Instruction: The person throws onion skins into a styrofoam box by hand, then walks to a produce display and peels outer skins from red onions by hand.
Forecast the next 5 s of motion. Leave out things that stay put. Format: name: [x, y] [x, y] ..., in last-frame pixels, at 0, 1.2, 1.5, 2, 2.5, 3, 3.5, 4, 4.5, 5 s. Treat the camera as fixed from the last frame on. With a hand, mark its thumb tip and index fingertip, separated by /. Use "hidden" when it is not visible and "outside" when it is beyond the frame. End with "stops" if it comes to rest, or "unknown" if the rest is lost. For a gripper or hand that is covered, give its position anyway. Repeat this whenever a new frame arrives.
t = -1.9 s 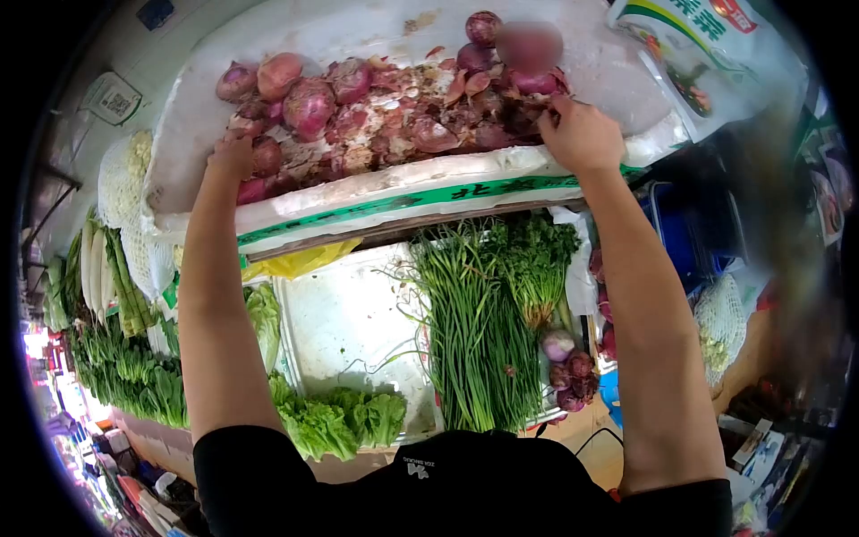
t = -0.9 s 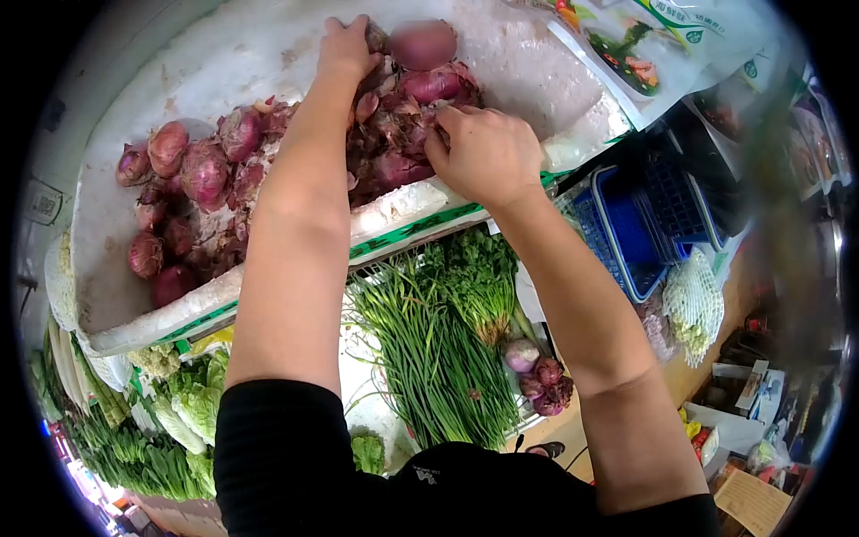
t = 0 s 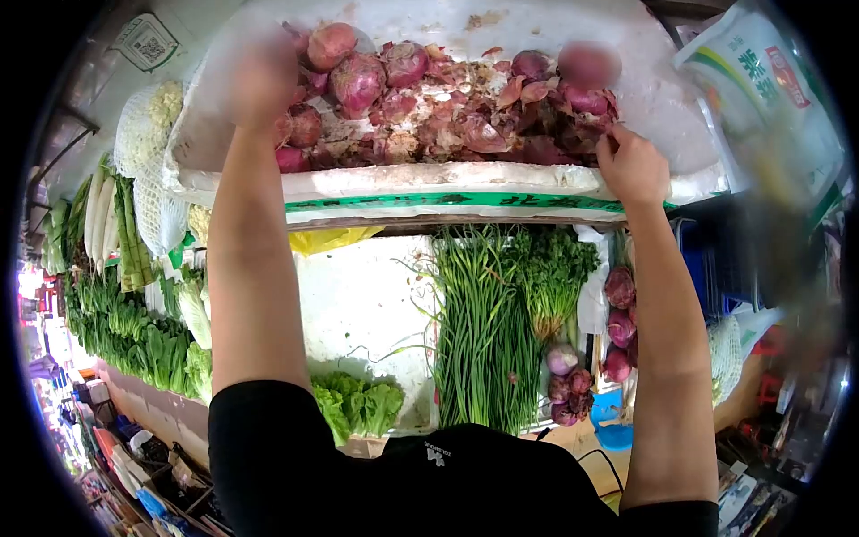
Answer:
small red onion: hidden hidden [346, 33] [389, 37] stops
large flat red onion: [588, 64] [588, 64] [588, 64] [588, 64] [588, 64] [597, 62] [568, 50] [556, 312] [555, 466] [514, 503]
left hand: [298, 73]/[276, 39] [321, 50]/[305, 42] [338, 13]/[326, 21] [384, 59]/[378, 26] [555, 66]/[563, 31] [608, 70]/[589, 46] [581, 44]/[556, 26] [549, 334]/[551, 295] [539, 500]/[542, 429] [490, 522]/[489, 472]
right hand: [603, 139]/[613, 142] [604, 139]/[612, 138] [604, 138]/[613, 140] [605, 140]/[613, 141] [607, 138]/[616, 146] [612, 139]/[616, 144] [614, 143]/[619, 146] [640, 236]/[604, 188] [589, 484]/[599, 420] outside/[567, 478]

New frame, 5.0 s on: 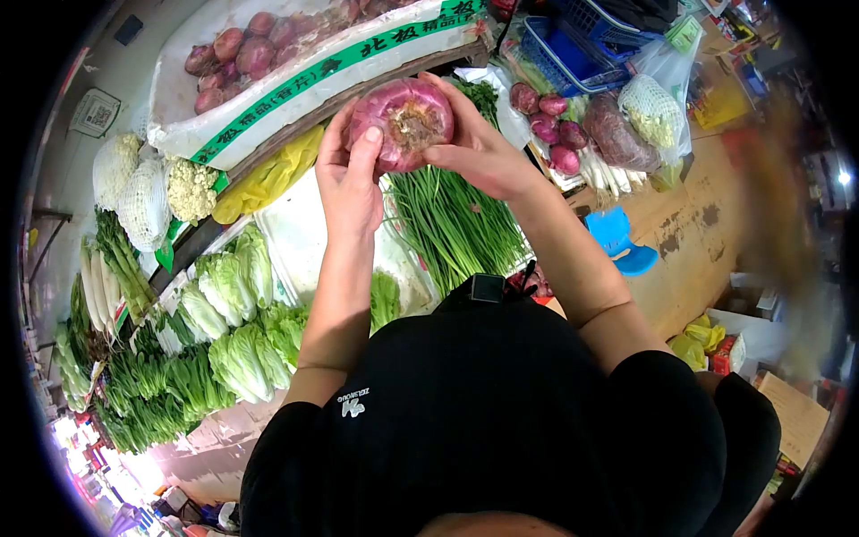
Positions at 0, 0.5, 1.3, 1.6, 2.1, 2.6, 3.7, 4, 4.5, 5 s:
large flat red onion: [400, 124] [374, 165] [404, 171] [440, 175] [565, 227] [575, 263] [557, 170] [572, 201] [583, 207] [572, 178]
left hand: [378, 130]/[359, 101] [363, 188]/[330, 140] [415, 214]/[365, 135] [456, 214]/[404, 139] [533, 275]/[528, 215] [440, 319]/[432, 289] [389, 300]/[384, 277] [375, 283]/[371, 261] [396, 273]/[390, 255] [434, 279]/[430, 258]
right hand: [427, 146]/[422, 82] [392, 197]/[392, 111] [462, 150]/[402, 162] [495, 159]/[430, 173] [595, 224]/[566, 209] [579, 257]/[581, 253] [546, 171]/[574, 166] [561, 195]/[589, 200] [572, 204]/[600, 206] [560, 184]/[590, 176]

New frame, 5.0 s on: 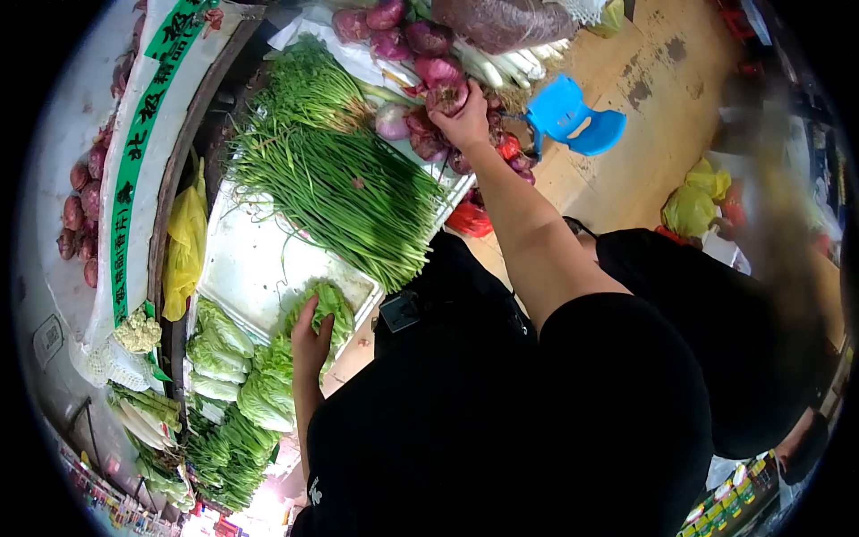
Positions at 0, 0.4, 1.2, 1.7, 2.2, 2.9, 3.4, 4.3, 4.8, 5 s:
large flat red onion: [448, 97] [448, 95] [452, 105] [450, 104] [328, 273] [277, 268] [255, 243] stops
left hand: [330, 317]/[316, 296] [334, 312]/[320, 290] [336, 320]/[320, 299] [340, 327]/[323, 308] [323, 300]/[339, 281] [276, 277]/[279, 273] [258, 245]/[253, 255] [246, 264]/[244, 262] [78, 268]/[71, 268] [80, 228]/[73, 231]
right hand: [434, 114]/[475, 81] [435, 112]/[474, 81] [437, 118]/[474, 85] [435, 117]/[467, 85] [345, 286]/[320, 244] [329, 266]/[321, 226] [339, 235]/[341, 206] [103, 143]/[96, 138] [118, 65]/[116, 53] [128, 71]/[128, 58]

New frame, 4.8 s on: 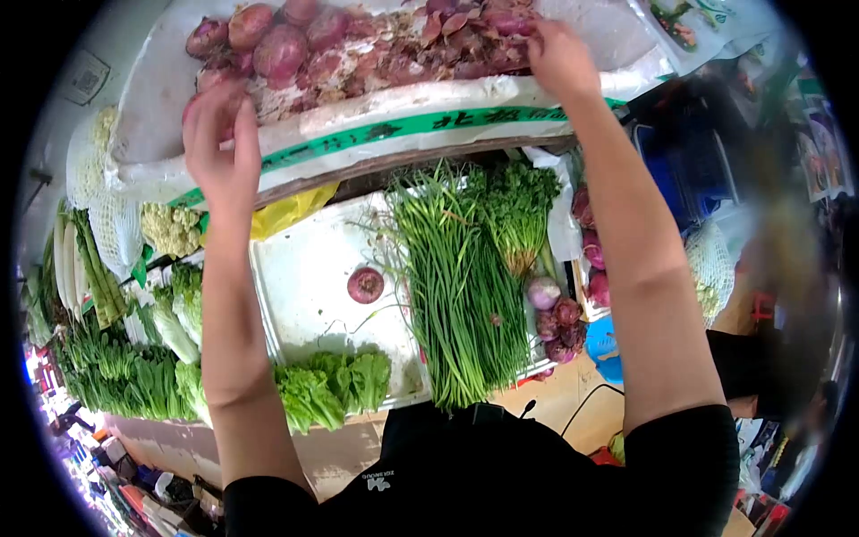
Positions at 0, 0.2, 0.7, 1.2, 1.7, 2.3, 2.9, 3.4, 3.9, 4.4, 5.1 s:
large loose-skinned red onion: [510, 21] [510, 21] [502, 19] [500, 17] [497, 18] [476, 6] outside [446, 15] [412, 9] [404, 27] [413, 28]
left hand: [253, 107]/[243, 89] [291, 66]/[273, 52] [285, 67]/[278, 63] [282, 68]/[277, 63] [281, 72]/[274, 63] [282, 74]/[275, 65] [287, 73]/[280, 68] [431, 22]/[406, 7] [436, 21]/outside [418, 8]/[388, 3] [419, 4]/[396, 4]
right hand: [533, 37]/[539, 22] [515, 49]/[519, 34] [514, 28]/[516, 1] [508, 31]/[520, 5] [502, 34]/[515, 6] outside outside outside [433, 8]/outside [444, 14]/[446, 11] [467, 7]/[469, 6]

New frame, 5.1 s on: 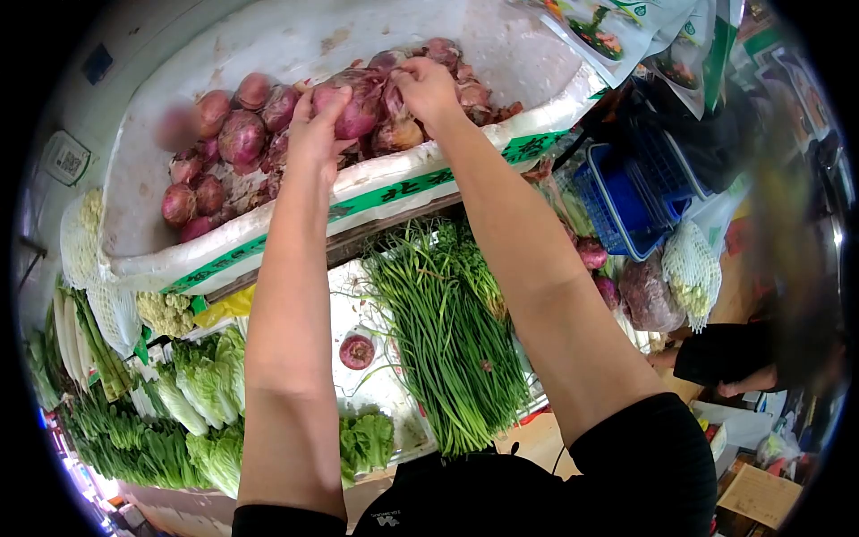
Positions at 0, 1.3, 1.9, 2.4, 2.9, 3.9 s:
large loose-skinned red onion: [349, 105] [308, 90] [318, 91] [306, 92] [317, 89] [341, 95]
left hand: [344, 84]/[328, 84] [279, 85]/[321, 81] [284, 81]/[326, 81] [267, 90]/[322, 83] [278, 85]/[339, 74] [306, 78]/[349, 86]
right hand: [396, 72]/[399, 69] [405, 61]/[406, 60] [350, 99]/[355, 81] [388, 80]/[396, 71] [369, 78]/[370, 60] [380, 71]/[375, 69]

